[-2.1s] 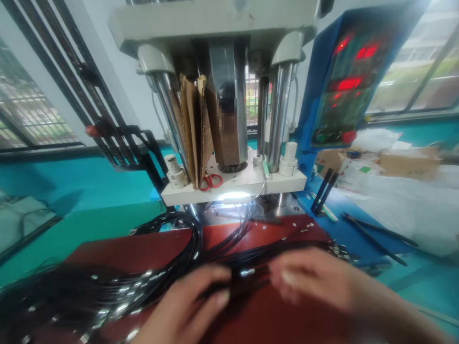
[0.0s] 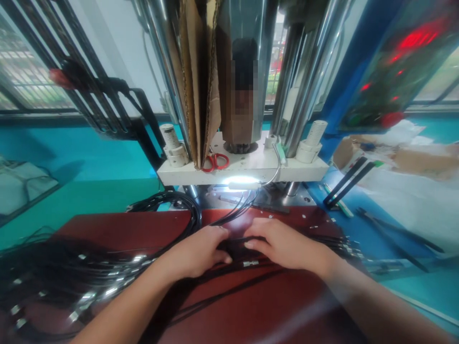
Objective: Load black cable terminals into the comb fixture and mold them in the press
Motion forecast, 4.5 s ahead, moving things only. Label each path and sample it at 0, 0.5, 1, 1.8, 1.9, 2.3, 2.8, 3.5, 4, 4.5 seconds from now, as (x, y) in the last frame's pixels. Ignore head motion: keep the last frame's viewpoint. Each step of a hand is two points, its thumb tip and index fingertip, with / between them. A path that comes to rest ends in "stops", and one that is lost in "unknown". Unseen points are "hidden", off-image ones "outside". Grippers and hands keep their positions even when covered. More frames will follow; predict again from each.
bunch of black cables with metal terminals: (237, 248) (240, 249) (240, 248) (241, 247) (241, 247) (239, 246) (239, 247) (259, 247) (265, 252) (267, 248)
left hand: (233, 261)/(230, 252) (230, 256)/(228, 256) (229, 254)/(227, 254) (230, 250)/(229, 251) stops
right hand: (249, 245)/(246, 245) (252, 252)/(253, 250) (252, 251)/(255, 250) (254, 249)/(254, 246) (254, 246)/(256, 247) (253, 244)/(256, 246) (253, 242)/(255, 242) (267, 239)/(258, 230) (289, 228)/(278, 228) (279, 197)/(269, 192)

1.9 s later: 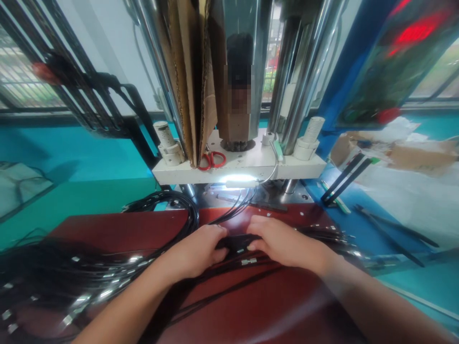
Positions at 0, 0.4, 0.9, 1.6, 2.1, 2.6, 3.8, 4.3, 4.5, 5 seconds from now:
bunch of black cables with metal terminals: (238, 246) (236, 245) (236, 246) (257, 245) (263, 251) (264, 247) (277, 247) (272, 253) (272, 268) (263, 267)
right hand: (251, 244)/(253, 245) (251, 242)/(253, 244) (250, 241)/(253, 240) (265, 237)/(256, 229) (287, 226)/(275, 226) (276, 195)/(266, 190) (277, 195)/(272, 201) (271, 203)/(268, 211) (258, 224)/(254, 230) (249, 227)/(234, 238)

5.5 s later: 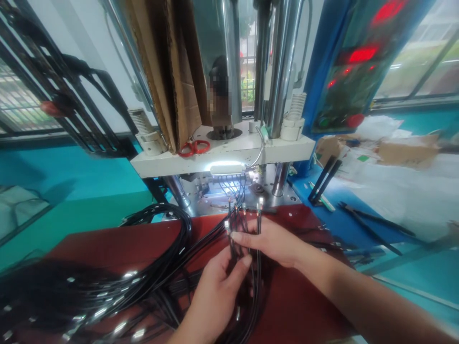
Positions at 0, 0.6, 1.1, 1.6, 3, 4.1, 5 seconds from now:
bunch of black cables with metal terminals: (246, 263) (250, 264) (249, 263) (250, 268) (254, 286) (259, 298) (258, 299)
metal comb fixture bar: hidden hidden hidden hidden (260, 217) (272, 240) (266, 239)
left hand: (253, 255)/(257, 258) (258, 264)/(253, 266) (253, 263)/(246, 275) (260, 258)/(258, 253) (263, 274)/(263, 264) (282, 276)/(283, 283) (281, 281)/(281, 286)
right hand: (234, 236)/(237, 248) (236, 232)/(240, 236) (240, 217)/(241, 227) (233, 231)/(228, 239) (266, 218)/(263, 214) (287, 247)/(274, 240) (282, 254)/(272, 246)

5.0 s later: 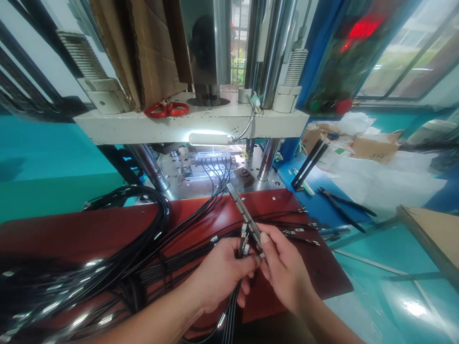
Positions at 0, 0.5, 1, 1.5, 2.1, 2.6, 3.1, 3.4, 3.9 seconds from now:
bunch of black cables with metal terminals: (237, 279) (238, 274) (235, 271) (237, 270) (237, 271) (233, 266) (231, 263) (231, 268) (230, 271)
metal comb fixture bar: (249, 222) (257, 225) (255, 225) (256, 224) (252, 223) (257, 226) (258, 224) (256, 225) (254, 226)
left hand: (261, 260)/(261, 265) (256, 260)/(252, 248) (260, 252)/(249, 248) (262, 251)/(259, 256) (264, 255)/(260, 261) (247, 240)/(246, 235) (252, 235)/(246, 243) (255, 243)/(252, 250) (255, 246)/(252, 254)
right hand: (264, 235)/(254, 228) (275, 236)/(263, 228) (273, 235)/(261, 228) (271, 235)/(259, 228) (267, 239)/(258, 230) (272, 234)/(262, 227) (273, 233)/(262, 227) (270, 233)/(260, 226) (268, 236)/(258, 229)

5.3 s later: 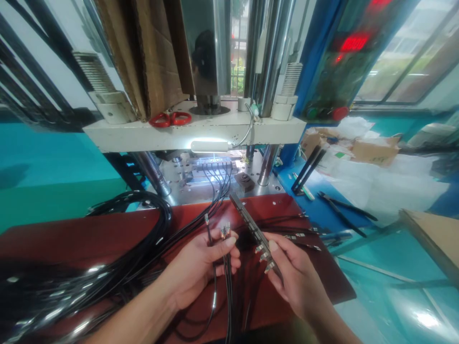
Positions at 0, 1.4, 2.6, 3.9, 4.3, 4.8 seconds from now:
metal comb fixture bar: (254, 232) (250, 236) (254, 235) (246, 238) (253, 236) (252, 237)
left hand: (237, 239)/(237, 239) (253, 247)/(245, 260) (231, 242)/(232, 240) (243, 239)/(237, 244) (227, 228)/(226, 234) (233, 232)/(227, 238)
right hand: (271, 240)/(260, 234) (266, 245)/(256, 236) (271, 243)/(259, 236) (265, 249)/(252, 240) (270, 246)/(259, 239) (268, 245)/(259, 236)

